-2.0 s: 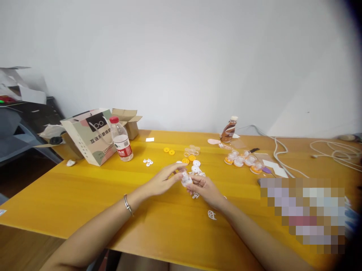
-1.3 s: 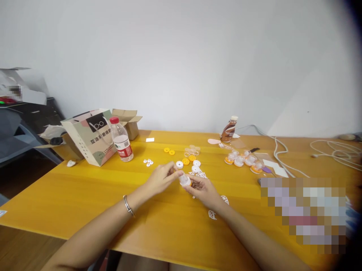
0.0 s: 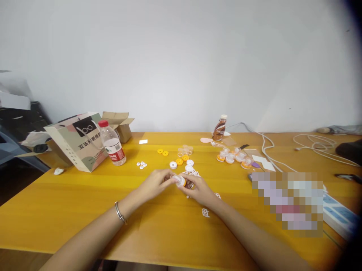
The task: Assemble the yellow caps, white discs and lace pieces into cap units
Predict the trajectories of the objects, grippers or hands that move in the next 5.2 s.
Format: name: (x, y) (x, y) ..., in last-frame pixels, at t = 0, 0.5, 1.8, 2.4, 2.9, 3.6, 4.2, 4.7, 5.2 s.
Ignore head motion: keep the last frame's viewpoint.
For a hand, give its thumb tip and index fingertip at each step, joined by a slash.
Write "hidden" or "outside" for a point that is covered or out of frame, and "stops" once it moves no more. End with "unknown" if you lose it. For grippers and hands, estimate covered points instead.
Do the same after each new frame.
assembled cap unit with clear dome: (180, 181) (192, 165) (223, 152) stops
yellow cap: (165, 153) (165, 153) (165, 153) (165, 153) (171, 187) (170, 192) stops
left hand: (177, 179)/(177, 177) (178, 179)/(179, 168) (170, 186)/(168, 186) (163, 154)/(165, 157) (167, 189)/(169, 191) (151, 176)/(152, 178) (161, 181)/(161, 180) (171, 193)/(172, 193) (171, 194)/(171, 193)
right hand: (180, 186)/(177, 184) (192, 170)/(190, 164) (214, 162)/(216, 164) (211, 167)/(212, 168) (185, 186)/(185, 160) (173, 199)/(171, 187) (172, 198)/(171, 190) stops

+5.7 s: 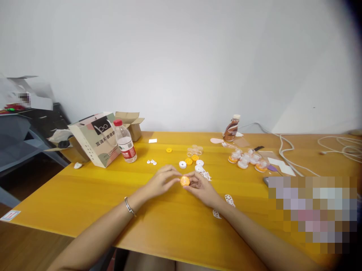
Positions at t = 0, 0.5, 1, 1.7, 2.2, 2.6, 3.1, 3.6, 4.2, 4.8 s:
small white gear: hidden hidden hidden hidden hidden (180, 180) (184, 181) (188, 183) (188, 183) (186, 188)
small white gear: hidden hidden hidden hidden hidden hidden hidden hidden (179, 177) (184, 183)
left hand: (178, 178)/(180, 177) (167, 175)/(167, 176) (170, 176)/(170, 176) (167, 171)/(169, 171) (167, 175)/(167, 176) (177, 179)/(181, 179) (183, 187)/(187, 187) (172, 175)/(171, 175) (177, 177)/(179, 177) (184, 180)/(185, 182)

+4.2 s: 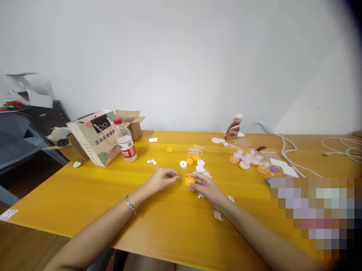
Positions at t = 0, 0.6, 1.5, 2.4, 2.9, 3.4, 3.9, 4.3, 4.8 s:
yellow cap: (189, 181) (186, 185) (186, 184) (186, 200) (186, 201) (190, 181) (189, 180) (192, 175) (191, 180)
white disc: (183, 163) (183, 163) (183, 163) (183, 163) (183, 163) (186, 163) (189, 162) (182, 171) (187, 181)
small white gear: (179, 177) (184, 184) (185, 181) hidden hidden (189, 180) (189, 178) (191, 173) hidden
left hand: (178, 177)/(179, 177) (185, 180)/(186, 182) (182, 183)/(187, 179) (185, 200)/(189, 200) (186, 203)/(191, 203) (196, 171)/(202, 169) (188, 164)/(187, 164) (181, 174)/(185, 165) (185, 185)/(194, 176)
right hand: (189, 183)/(187, 176) (185, 188)/(185, 180) (187, 189)/(186, 178) (190, 203)/(184, 198) (190, 202)/(183, 193) (193, 188)/(189, 178) (193, 186)/(189, 175) (192, 180)/(192, 172) (190, 186)/(188, 177)

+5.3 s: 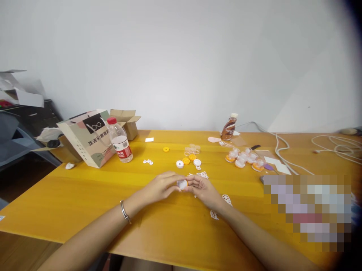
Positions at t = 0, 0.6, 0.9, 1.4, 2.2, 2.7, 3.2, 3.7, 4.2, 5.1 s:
white disc: (182, 184) (183, 184) (181, 183) (178, 191) stops
white lace piece: hidden hidden hidden (199, 184) (200, 168) (188, 173) (191, 174) (202, 165) (200, 165) (203, 167)
left hand: (180, 188)/(188, 179) (180, 189)/(187, 181) (182, 189)/(187, 178) (178, 197)/(183, 193) (191, 177)/(193, 177) (187, 176)/(185, 172) (189, 178)/(193, 173) (201, 171)/(202, 171) (203, 166)/(201, 167) (192, 170)/(194, 171)
right hand: (184, 188)/(184, 182) (184, 190)/(185, 182) (184, 191)/(186, 178) (200, 186)/(201, 182) (202, 167)/(203, 167) (194, 173)/(195, 170) (193, 175)/(195, 170) (206, 164)/(209, 158) (201, 166)/(201, 164) (203, 166)/(204, 163)

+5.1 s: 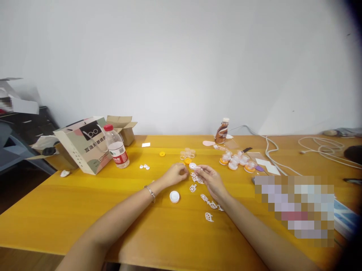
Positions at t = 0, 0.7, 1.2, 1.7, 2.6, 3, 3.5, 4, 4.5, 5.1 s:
white disc: (175, 196) (175, 196) (175, 196) (175, 196) (176, 198) (175, 198) (180, 189) (186, 180) stops
white lace piece: (197, 170) (194, 171) (185, 179) (185, 181) (175, 195) (175, 196) (180, 187) (185, 178) stops
clear plastic dome: hidden hidden hidden hidden (183, 155) (183, 155) (184, 154) (179, 154) (182, 176) (182, 178)
left hand: (188, 174)/(189, 174) (184, 176)/(184, 175) (185, 180)/(187, 174) (185, 182)/(188, 177) (177, 194)/(178, 195) (180, 195)/(179, 196) (186, 158)/(184, 156) (180, 155)/(181, 150) (181, 175)/(182, 168) (182, 178)/(179, 173)
right hand: (197, 169)/(198, 167) (193, 173)/(192, 168) (187, 181)/(184, 175) (187, 180)/(185, 178) (175, 203)/(176, 196) (176, 200)/(178, 197) (181, 193)/(180, 187) (184, 181)/(183, 176) (183, 183)/(180, 175) (184, 184)/(182, 177)

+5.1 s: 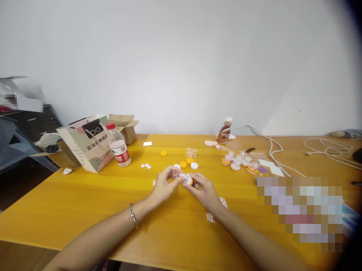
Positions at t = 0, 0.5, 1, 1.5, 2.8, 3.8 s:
yellow cap: (191, 182) (183, 188) (184, 189) (188, 184) stops
white disc: (188, 181) (183, 185) (183, 186) (186, 183) stops
left hand: (184, 178)/(181, 172) (181, 176)/(186, 167) (179, 182)/(185, 175) (181, 178)/(177, 183) (179, 182)/(186, 182) (181, 183)/(185, 173)
right hand: (186, 183)/(183, 177) (184, 185)/(181, 188) (185, 184)/(182, 190) (183, 189)/(178, 180) (185, 185)/(182, 179) (187, 184)/(189, 181)

